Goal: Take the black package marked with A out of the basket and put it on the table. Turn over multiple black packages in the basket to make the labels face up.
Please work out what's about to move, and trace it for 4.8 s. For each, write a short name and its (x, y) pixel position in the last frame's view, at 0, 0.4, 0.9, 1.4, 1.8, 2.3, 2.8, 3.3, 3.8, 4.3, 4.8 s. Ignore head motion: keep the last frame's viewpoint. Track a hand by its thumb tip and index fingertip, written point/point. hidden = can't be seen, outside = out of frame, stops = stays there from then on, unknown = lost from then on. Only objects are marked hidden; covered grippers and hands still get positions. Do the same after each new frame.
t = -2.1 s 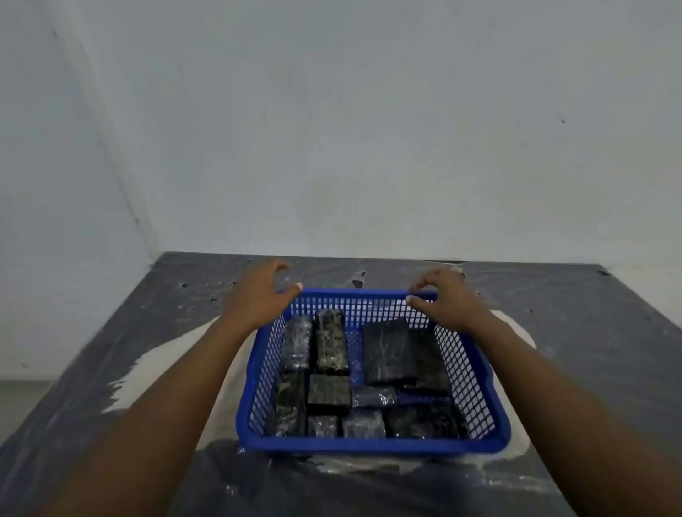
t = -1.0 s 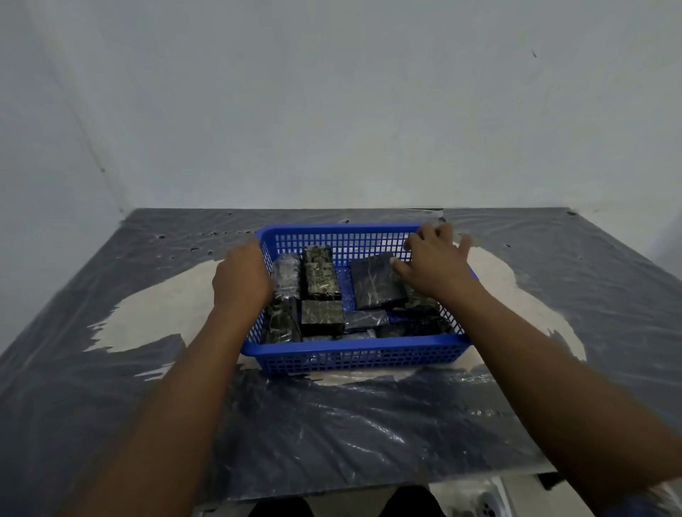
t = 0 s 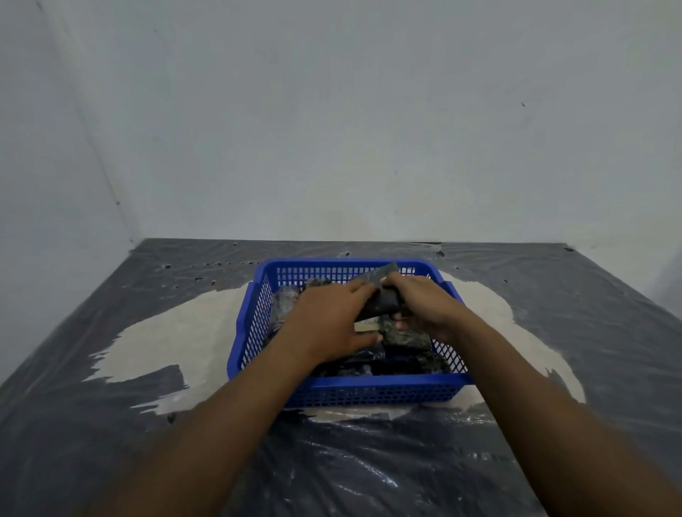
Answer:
large flat black package labeled A: (376, 292) (343, 285) (301, 305) (168, 329) (195, 341) (185, 352) stops
flat dark olive package labeled A: (407, 334) (407, 334) (407, 334) (407, 334) (407, 334) (407, 334) (396, 317) (393, 289) (393, 296) (409, 315) (401, 320)
left hand: (382, 330)/(380, 282) (326, 293)/(331, 277) (303, 346)/(259, 240) (198, 345)/(141, 326) (225, 344)/(165, 351) (259, 275)/(256, 297) (265, 294)/(247, 292) (333, 290)/(311, 250) (389, 293)/(384, 302) (404, 307)/(390, 318) (357, 300)/(326, 272)
right hand: (382, 278)/(377, 295) (387, 272)/(384, 269) (340, 287)/(328, 290) (264, 385)/(271, 365) (262, 390)/(273, 380) (286, 343)/(299, 359) (376, 327)/(400, 319) (420, 273)/(408, 292) (450, 276)/(446, 265) (447, 297)/(440, 276) (436, 307)/(440, 276)

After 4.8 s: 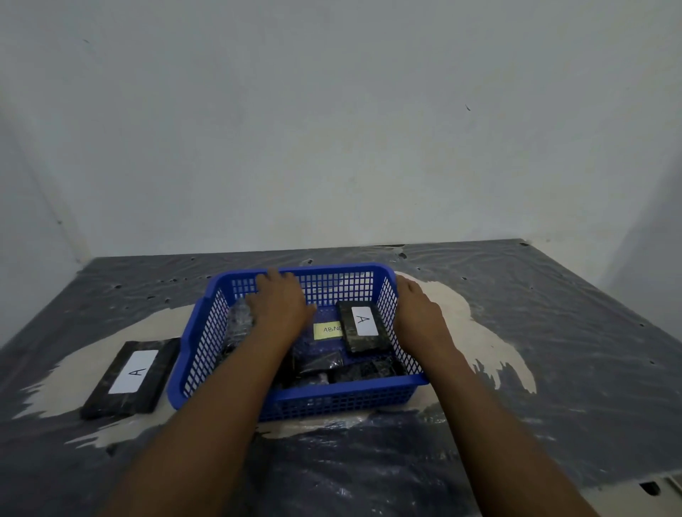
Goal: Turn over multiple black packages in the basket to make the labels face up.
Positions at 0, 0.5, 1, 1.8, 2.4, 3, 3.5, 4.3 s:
long mottled black package labeled A: (283, 306) (295, 299) (285, 298) (289, 314) (260, 319) (253, 320) (245, 321) (245, 321)
shiny gray-black package labeled A: (240, 321) (240, 321) (240, 321) (240, 321) (240, 321) (240, 317) (234, 298) (236, 309)
left hand: (314, 308)/(283, 281) (278, 282)/(294, 297) (292, 278)/(305, 291) (208, 301)/(216, 287) (207, 300)/(204, 282) (206, 299)/(203, 280) (206, 295)/(199, 283) (255, 277)/(234, 288)
right hand: (391, 310)/(394, 278) (390, 311)/(395, 281) (370, 285)/(379, 253) (280, 308)/(313, 298) (247, 322)/(285, 282) (232, 344)/(252, 298) (233, 309)/(237, 287) (253, 338)/(238, 314)

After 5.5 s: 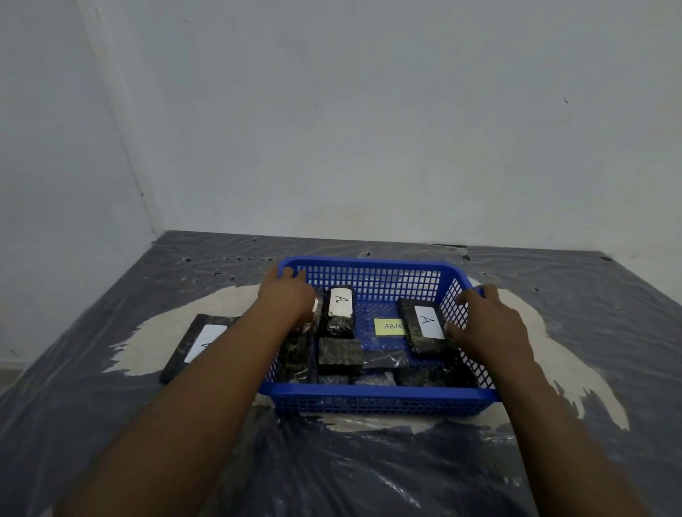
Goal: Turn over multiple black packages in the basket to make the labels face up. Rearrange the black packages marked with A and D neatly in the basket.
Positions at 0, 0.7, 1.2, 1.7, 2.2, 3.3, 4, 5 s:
shiny gray-black package labeled A: (315, 308) (301, 314) stops
long black package with yellowish A label: (298, 359) (298, 359) (300, 352) (306, 332) (307, 318) (294, 358) stops
black box package labeled D: (340, 355) (340, 355) (340, 355) (340, 355) (340, 355) (340, 355) (338, 354) (344, 331)
left hand: (309, 308)/(307, 288) (277, 304)/(270, 285) (276, 306)/(269, 283) (261, 282)/(268, 278) (275, 280)/(290, 295) (264, 292)/(277, 296) (265, 293)/(277, 300) (340, 353)/(335, 307)
right hand: (443, 322)/(463, 296) (420, 320)/(437, 292) (294, 376)/(304, 329) (311, 342)/(324, 318) (351, 331)/(349, 316) (292, 334)/(294, 317) (328, 374)/(329, 334) (363, 351)/(352, 303)

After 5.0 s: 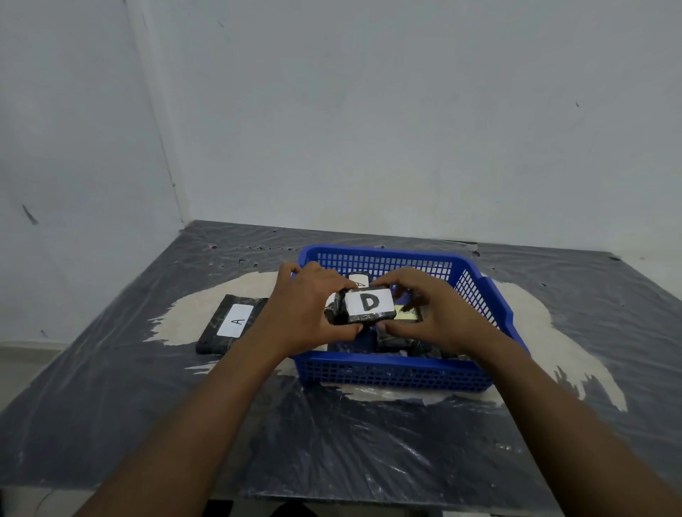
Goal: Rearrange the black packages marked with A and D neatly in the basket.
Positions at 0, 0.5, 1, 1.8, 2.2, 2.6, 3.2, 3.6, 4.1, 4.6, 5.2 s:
black box package labeled D: (367, 305) (358, 329) (352, 330) stops
tiny black package labeled A: hidden hidden hidden (353, 351) (362, 333) (363, 330) (349, 362) stops
small slim black package labeled A: hidden hidden hidden hidden hidden hidden hidden (397, 339) (402, 323) (411, 310) (405, 319)
left hand: (362, 326)/(357, 287) (308, 291)/(306, 263) (305, 292)/(295, 261) (314, 297)/(302, 265) (359, 342)/(363, 301) (361, 340)/(363, 305) (307, 295)/(302, 264) (318, 296)/(299, 264) (326, 294)/(306, 258) (402, 322)/(395, 301) (403, 330)/(397, 305)
right hand: (381, 326)/(373, 283) (367, 346)/(367, 314) (366, 353)/(345, 342) (377, 345)/(357, 344) (387, 328)/(372, 327) (374, 326)/(373, 322) (350, 349)/(378, 336) (389, 321)/(399, 314) (410, 334)/(403, 318) (408, 331)/(420, 301) (453, 295)/(457, 281)

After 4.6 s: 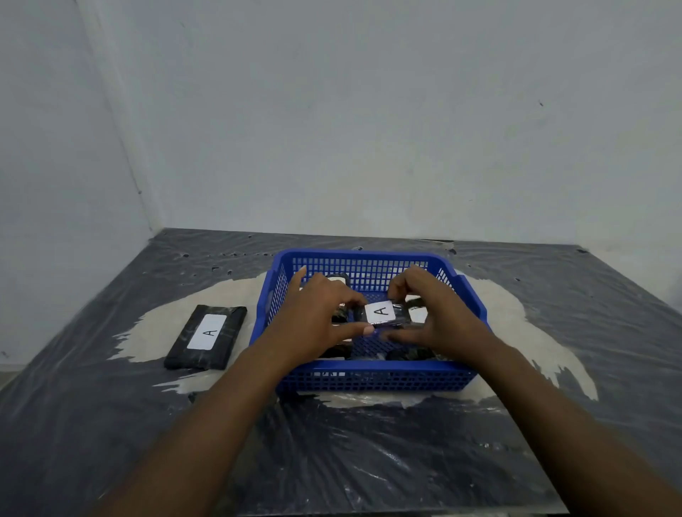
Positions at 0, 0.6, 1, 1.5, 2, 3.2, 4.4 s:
small slim black package labeled A: (385, 312) (382, 322) (380, 337) stops
small black package labeled B: hidden hidden (372, 358) (370, 355) (387, 328) (371, 347) (366, 367)
rounded black package labeled A: (410, 354) (410, 354) (410, 354) (410, 354) (410, 354) hidden (424, 351)
left hand: (376, 325)/(370, 305) (379, 332)/(373, 308) (376, 345)/(364, 327) (360, 351)/(369, 349) (388, 343)/(386, 322) (276, 296)/(269, 274) (280, 314)/(264, 279)
right hand: (383, 334)/(394, 303) (427, 295)/(432, 281) (426, 313)/(446, 283) (423, 319)/(443, 289) (426, 314)/(439, 294) (380, 335)/(381, 335) (430, 361)/(423, 347)

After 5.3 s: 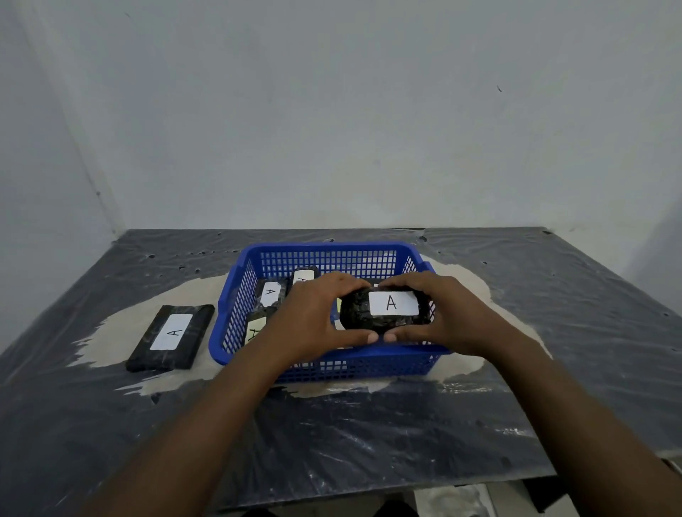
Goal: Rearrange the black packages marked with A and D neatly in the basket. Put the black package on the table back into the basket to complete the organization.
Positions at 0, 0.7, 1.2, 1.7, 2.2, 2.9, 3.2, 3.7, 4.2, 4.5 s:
large flat black package labeled A: (170, 337) (170, 337) (170, 337) (170, 337) (174, 334) (190, 274) (273, 264) (361, 261) (344, 274) (342, 285)
rounded black package labeled A: (386, 307) (394, 334) (395, 341) stops
left hand: (378, 336)/(372, 285) (386, 345)/(386, 319) (377, 347)/(382, 330) (323, 294)/(324, 280) (199, 342)/(141, 341) (217, 292)/(163, 275) (276, 298)/(227, 252) (247, 275)/(239, 263) stops
right hand: (387, 335)/(379, 284) (435, 285)/(426, 271) (436, 284)/(426, 270) (426, 286)/(427, 273) (228, 352)/(249, 361) (223, 283)/(230, 288) (287, 267)/(287, 258) (366, 269)/(390, 238) (357, 278)/(363, 246) (354, 286)/(356, 253)

